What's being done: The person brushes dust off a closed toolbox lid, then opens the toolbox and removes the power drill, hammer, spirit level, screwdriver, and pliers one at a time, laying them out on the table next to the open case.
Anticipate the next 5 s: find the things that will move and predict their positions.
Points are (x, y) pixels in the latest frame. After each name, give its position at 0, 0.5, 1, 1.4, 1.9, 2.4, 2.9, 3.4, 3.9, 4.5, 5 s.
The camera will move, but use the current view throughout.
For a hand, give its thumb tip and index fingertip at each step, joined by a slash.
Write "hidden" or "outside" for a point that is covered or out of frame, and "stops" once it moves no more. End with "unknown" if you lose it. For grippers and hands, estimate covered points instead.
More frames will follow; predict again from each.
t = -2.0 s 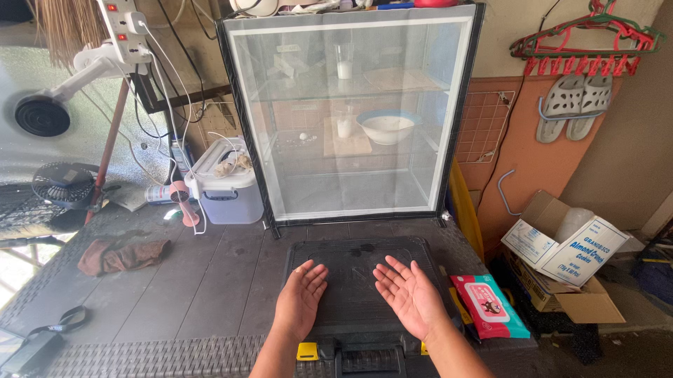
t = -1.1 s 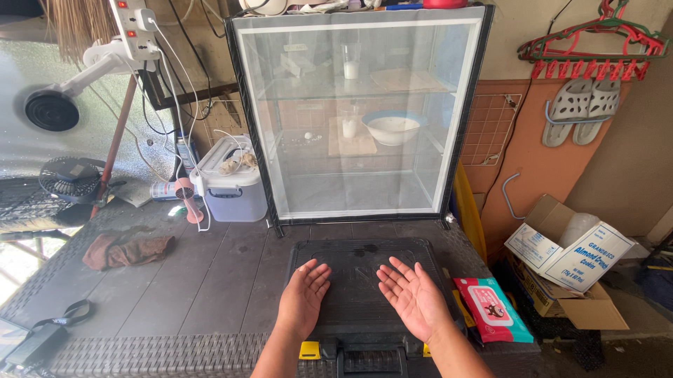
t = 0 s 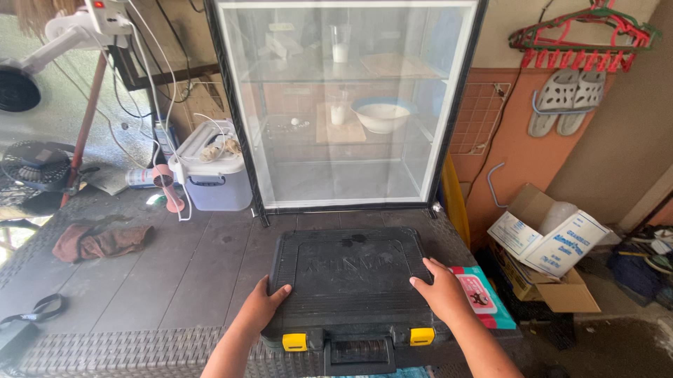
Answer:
black toolbox with yellow latches: (352, 286) (348, 293) (344, 301) stops
yellow-handled paintbrush: (448, 289) (448, 289) (448, 289) (448, 289) (440, 278) (433, 277) (403, 235) (338, 250) (336, 252) (325, 251) (329, 241)
left hand: (289, 286)/(271, 282) (279, 297)/(262, 289) (273, 311)/(253, 299) (275, 311)/(251, 287) (289, 301)/(277, 279) (284, 300)/(274, 279) (279, 294)/(267, 274) (291, 301)/(283, 275) (291, 298)/(287, 275) (277, 287)/(261, 257) (269, 292)/(261, 263)
right hand: (413, 280)/(427, 258) (410, 286)/(425, 263) (409, 299)/(424, 275) (404, 301)/(415, 270) (442, 292)/(443, 278) (447, 285)/(445, 280) (423, 242)/(411, 240) (359, 264)/(350, 252) (358, 263)/(349, 252) (346, 244)/(340, 241) (341, 223)/(340, 227)

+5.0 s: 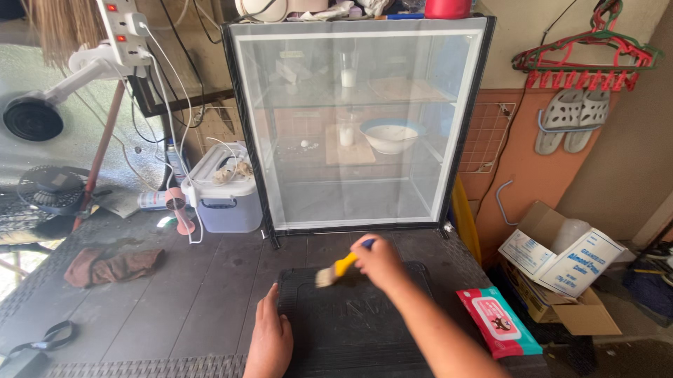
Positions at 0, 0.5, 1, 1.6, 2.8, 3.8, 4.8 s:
yellow-handled paintbrush: (342, 266) (352, 249) (396, 262) (358, 274) (452, 272) (365, 314) (467, 305)
left hand: (281, 319)/(272, 288) (281, 315)/(274, 287) (279, 315)/(274, 290) (276, 307)/(269, 288) (240, 305)/(256, 288) (240, 301)/(265, 293) (320, 304)/(317, 289)
right hand: (353, 246)/(352, 250) (361, 233)/(360, 235) (390, 237)/(398, 232) (362, 254)/(364, 256) (450, 252)/(458, 255) (378, 296)/(378, 296) (469, 284)/(472, 285)

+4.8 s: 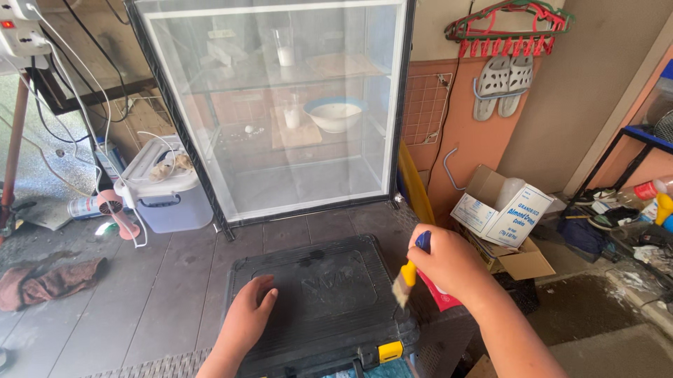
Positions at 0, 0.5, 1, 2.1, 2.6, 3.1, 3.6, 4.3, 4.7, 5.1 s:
yellow-handled paintbrush: (409, 272) (411, 256) (401, 253) (389, 276) (368, 277) (327, 255) (384, 224) (373, 260) (386, 271) (379, 277)
left hand: (273, 291)/(270, 277) (290, 287)/(289, 268) (300, 296)/(301, 276) (286, 275)/(292, 261) (296, 306)/(283, 278) (289, 309)/(279, 280) (291, 314)/(278, 283) (291, 311)/(280, 277) (318, 314)/(323, 288) (316, 315)/(326, 299)
right hand: (411, 252)/(414, 253) (415, 239)/(418, 242) (406, 236)/(407, 237) (392, 247)/(395, 250) (379, 256)/(378, 257) (340, 237)/(339, 237) (375, 210)/(382, 210) (379, 226)/(381, 230) (389, 245)/(390, 248) (378, 250)/(380, 254)

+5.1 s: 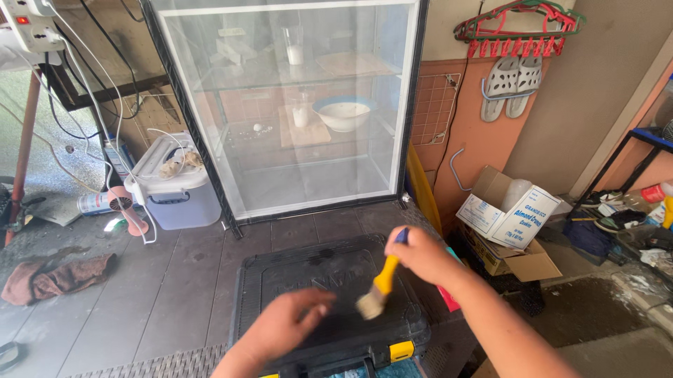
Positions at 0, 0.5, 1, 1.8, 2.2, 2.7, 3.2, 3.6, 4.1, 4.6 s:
yellow-handled paintbrush: (385, 278) (365, 245) (322, 236) (255, 270) (253, 292) (255, 305) (277, 279) (284, 302) (276, 321) (246, 359)
left hand: (322, 315)/(332, 299) (376, 348)/(370, 312) (293, 303)/(270, 272) (331, 329)/(316, 293) (331, 330)/(316, 293) (335, 333)/(318, 297) (343, 356)/(352, 331) (266, 298)/(272, 292) (251, 285)/(258, 278) (259, 292)/(268, 286)
right hand: (384, 251)/(386, 255) (377, 228)/(376, 231) (335, 222)/(335, 223) (272, 243)/(271, 246) (265, 259)/(266, 263) (261, 271)/(262, 276) (280, 256)/(283, 259) (295, 266)/(293, 270) (275, 295)/(282, 295) (250, 345)/(254, 335)

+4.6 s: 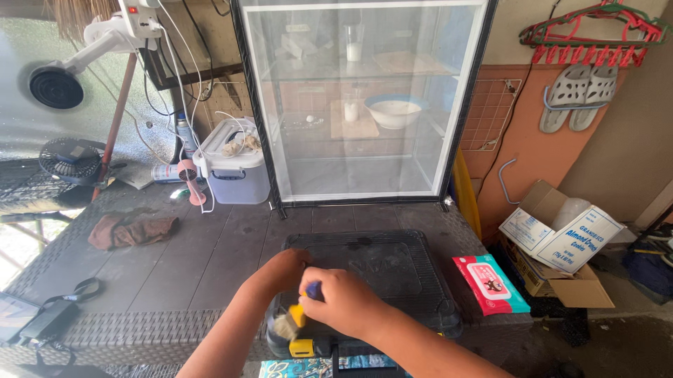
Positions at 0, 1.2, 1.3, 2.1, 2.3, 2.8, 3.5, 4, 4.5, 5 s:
yellow-handled paintbrush: (298, 313) (361, 311) (370, 309) (448, 305) (464, 289) (463, 300) (473, 299) (469, 286) (446, 259) (400, 265)
left hand: (304, 267)/(311, 264) (297, 264)/(307, 260) (296, 264)/(307, 260) (298, 269)/(308, 265) (296, 270)/(308, 262) (292, 278)/(309, 266) (292, 280)/(307, 265) (294, 280)/(307, 266) stops
right hand: (302, 302)/(305, 295) (372, 303)/(373, 295) (378, 301)/(380, 293) (457, 289)/(461, 285) (472, 283)/(478, 278) (475, 275)/(476, 276) (477, 281)/(484, 281) (472, 269)/(483, 269) (457, 246)/(459, 247) (416, 244)/(416, 247)

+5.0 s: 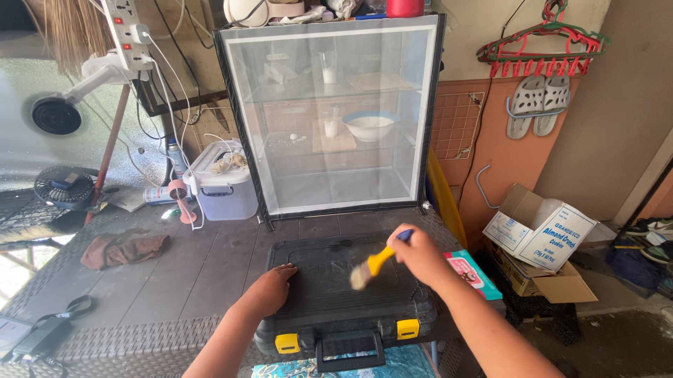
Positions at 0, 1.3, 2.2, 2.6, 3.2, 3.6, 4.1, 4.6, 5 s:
yellow-handled paintbrush: (377, 260) (377, 239) (407, 240) (409, 217) (416, 240) (422, 266) stops
left hand: (286, 281)/(295, 267) (338, 294)/(341, 273) (338, 293)/(341, 273) (338, 296)/(340, 276) (312, 302)/(316, 278) (306, 320)/(308, 285) (304, 330)/(308, 286) (301, 334)/(306, 295) (298, 336)/(307, 294)
right hand: (391, 240)/(391, 243) (388, 225)/(389, 226) (408, 222)/(415, 219) (406, 223)/(413, 218) (422, 249)/(421, 236) (439, 291)/(428, 272) (400, 307)/(405, 266) (392, 323)/(377, 297) (398, 324)/(383, 298)

